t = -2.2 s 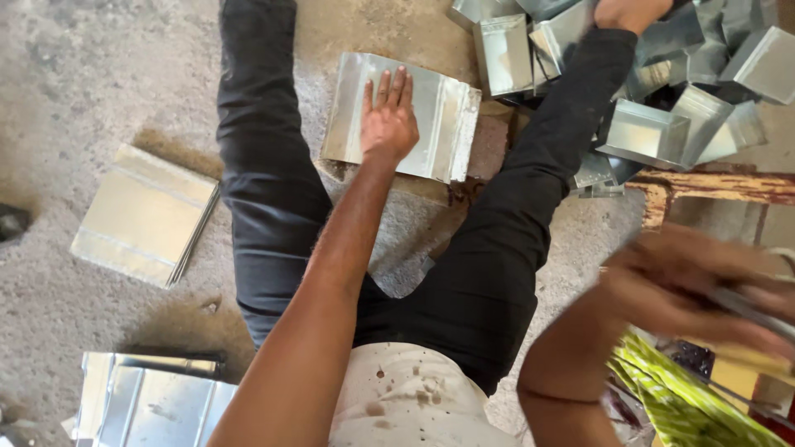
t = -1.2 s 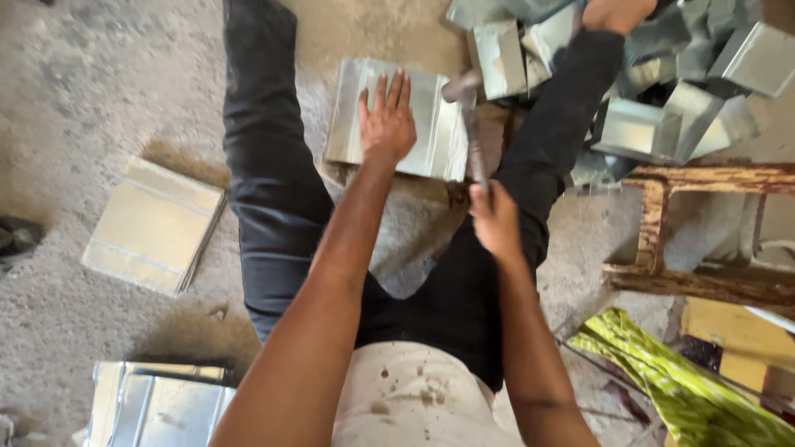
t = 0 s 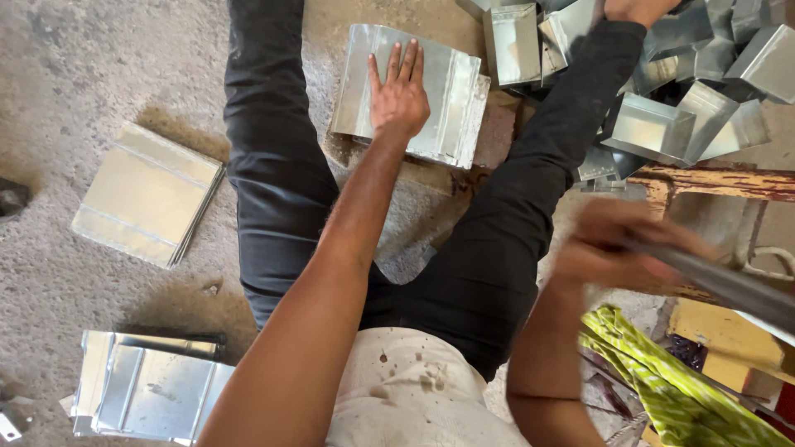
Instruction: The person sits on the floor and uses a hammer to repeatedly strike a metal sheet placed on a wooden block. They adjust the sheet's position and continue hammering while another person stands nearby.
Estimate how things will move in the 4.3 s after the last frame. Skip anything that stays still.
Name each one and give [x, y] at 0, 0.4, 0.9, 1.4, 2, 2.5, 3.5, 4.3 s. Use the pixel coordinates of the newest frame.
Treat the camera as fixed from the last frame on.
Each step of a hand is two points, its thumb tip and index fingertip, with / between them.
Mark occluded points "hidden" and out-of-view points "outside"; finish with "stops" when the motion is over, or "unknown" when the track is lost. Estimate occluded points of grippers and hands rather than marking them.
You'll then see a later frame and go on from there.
hammer: [727, 286] [640, 98] [469, 132] [763, 291] [743, 237] [559, 101] [699, 279] [477, 176]
flattened metal sheet: [407, 94] [402, 96] [411, 77] [409, 79] [408, 77] [409, 76] [408, 86] [405, 93]
left hand: [411, 89]/[418, 45] [409, 89]/[414, 46] [425, 76]/[423, 37] [422, 72]/[418, 35] [420, 71]/[417, 32] [422, 72]/[417, 31] [422, 82]/[416, 44] [420, 88]/[417, 50]
right hand: [629, 243]/[606, 214] [593, 205]/[579, 203] [555, 206]/[536, 203] [722, 271]/[704, 246] [730, 260]/[686, 224] [538, 186]/[522, 190] [567, 265]/[547, 247] [474, 227]/[468, 231]

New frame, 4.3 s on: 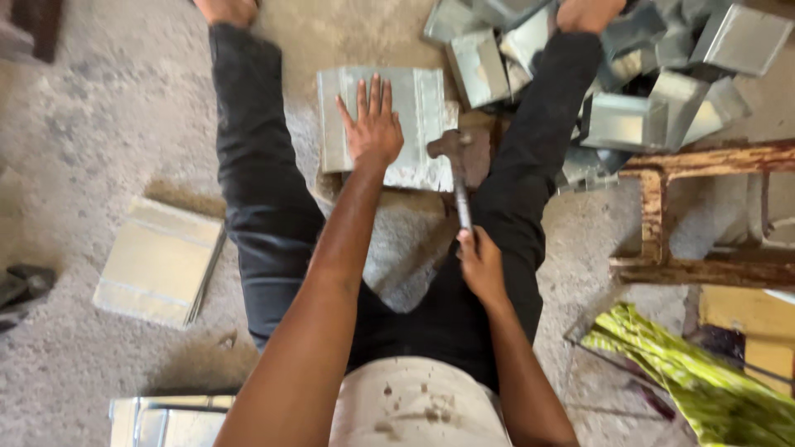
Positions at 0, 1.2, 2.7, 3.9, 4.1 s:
hammer: [458, 184] [477, 111] [453, 179] [471, 188] [470, 189]
flattened metal sheet: [383, 120] [393, 140] [383, 119] [368, 125] [359, 122]
left hand: [395, 114]/[387, 81] [402, 143]/[397, 108] [400, 109]/[374, 63] [380, 135]/[360, 120] [400, 117]/[363, 81]
right hand: [463, 232]/[460, 238] [475, 170]/[475, 179] [455, 218]/[455, 209] [456, 218]/[458, 220] [460, 220]/[462, 222]

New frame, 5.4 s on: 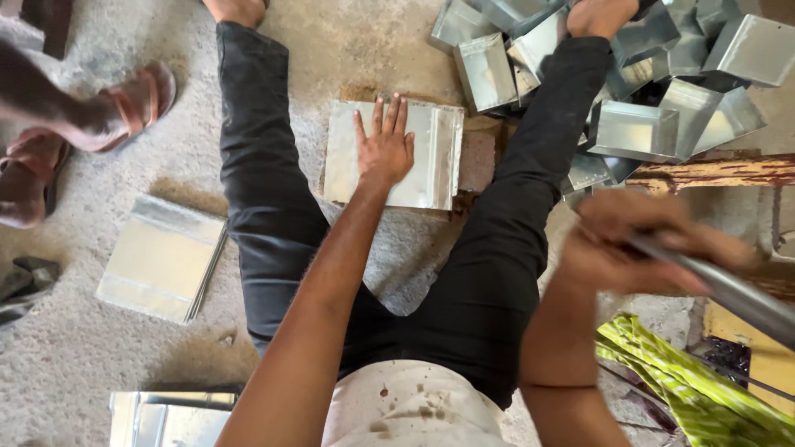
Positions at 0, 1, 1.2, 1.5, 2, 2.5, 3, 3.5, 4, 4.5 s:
hammer: [733, 292] [535, 100] [716, 169] [501, 141] [687, 238] [686, 160] [454, 146] [448, 125] [458, 116] [519, 80]
flattened metal sheet: [393, 153] [395, 146] [393, 141] [392, 133] [392, 138] [391, 131] [389, 129] [389, 99] [392, 90] [391, 85]
left hand: [410, 133]/[401, 99] [409, 129]/[397, 95] [407, 132]/[401, 102] [406, 130]/[399, 96] [406, 127]/[400, 94] [406, 127]/[401, 94] [402, 108]/[400, 77] [398, 88]/[394, 48] [403, 82]/[399, 41] [400, 80]/[395, 38]
right hand: [657, 269]/[639, 227] [527, 171]/[515, 186] [687, 200]/[638, 197] [488, 176]/[483, 177] [616, 241]/[582, 205] [619, 208]/[593, 199] [457, 183]/[457, 178] [439, 139]/[432, 151] [450, 143]/[444, 155] [502, 144]/[493, 153]

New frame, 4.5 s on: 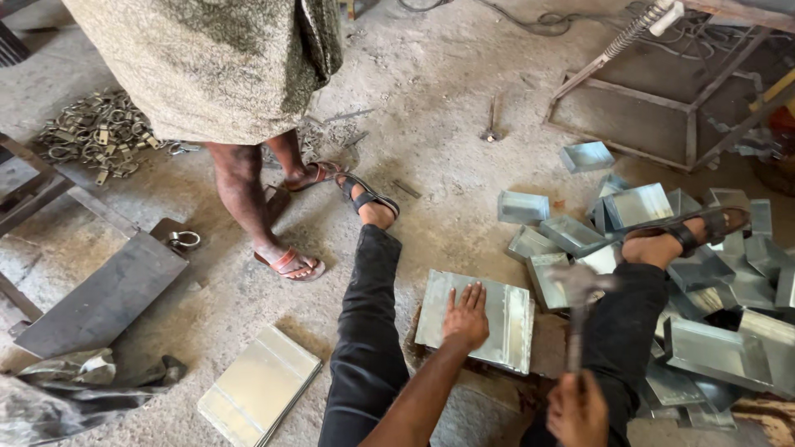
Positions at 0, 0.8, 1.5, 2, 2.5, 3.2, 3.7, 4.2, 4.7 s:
hammer: [576, 325] [610, 283] [582, 303] hidden hidden [517, 347] [520, 358] [521, 369] [555, 357]
flattened metal sheet: [475, 319] [458, 322] [462, 327] [466, 321] [475, 319] [469, 322] [472, 326] [472, 339] [462, 345]
left hand: [482, 316]/[481, 289] [469, 320]/[467, 295] [469, 325]/[469, 298] [477, 317]/[475, 293] [486, 314]/[482, 288] [482, 319]/[478, 294] [484, 323]/[480, 297] [485, 333]/[481, 308] [474, 345]/[472, 318]
right hand: [568, 375]/[562, 386] [596, 355]/[585, 357] [568, 370]/[558, 380] unknown

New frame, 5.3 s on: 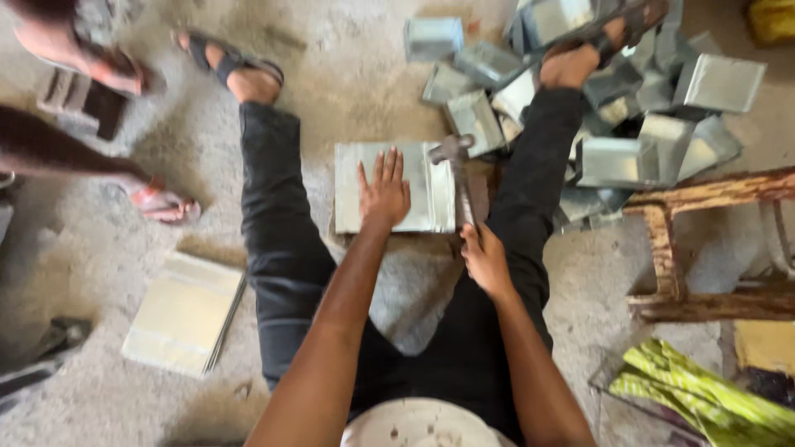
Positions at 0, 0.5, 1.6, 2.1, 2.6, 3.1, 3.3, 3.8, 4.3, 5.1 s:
hammer: [461, 186] [519, 180] [672, 262] [588, 156] [466, 191] [486, 211] [473, 188] [478, 207] [681, 302] [451, 231]
flattened metal sheet: [394, 187] [393, 182] [392, 182] [394, 178] [382, 175] [392, 177] stops
left hand: [406, 182]/[399, 153] [405, 178]/[397, 149] [405, 174]/[396, 146] [408, 172]/[399, 145] [400, 170]/[392, 142] [403, 170]/[395, 143] stops
right hand: [465, 224]/[465, 233] [487, 230]/[488, 226] [579, 266]/[566, 244] [553, 244]/[536, 240] [476, 235]/[472, 242] [470, 250]/[475, 250] [483, 243]/[479, 251] [476, 253]/[477, 253] [572, 294]/[568, 274] [468, 269]/[469, 275]

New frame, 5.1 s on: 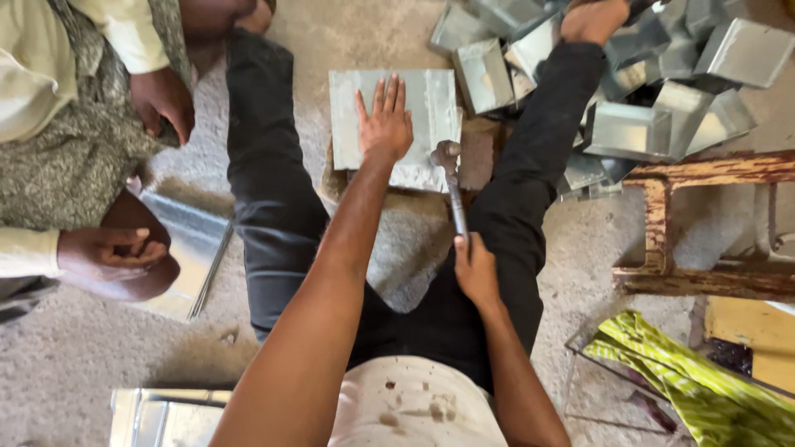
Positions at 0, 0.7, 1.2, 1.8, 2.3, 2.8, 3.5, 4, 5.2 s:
hammer: [453, 192] [520, 148] [461, 137] [501, 153] [482, 125] [469, 128] [454, 129] [448, 123] [436, 124]
flattened metal sheet: [393, 119] [396, 124] [396, 140] [406, 126] [382, 114] [107, 416] [169, 275] [169, 258] [169, 258]
ridged metal sheet: [178, 426] [178, 426] [178, 426] [178, 426] [178, 426] [178, 426] [178, 426] [178, 426] outside
left hand: [408, 114]/[400, 82] [410, 115]/[402, 83] [411, 133]/[404, 100] [382, 125]/[358, 91] [339, 126]/[327, 117] [86, 417]/[77, 407] [143, 300]/[144, 301] [155, 272]/[151, 286] [211, 401]/[183, 412]
right hand: [468, 233]/[468, 239] [515, 223]/[504, 228] [474, 175]/[472, 179] [481, 182]/[492, 188] [470, 178]/[483, 174] [470, 166]/[485, 176] [454, 170]/[466, 172] [448, 165]/[458, 169] [436, 167]/[441, 167]

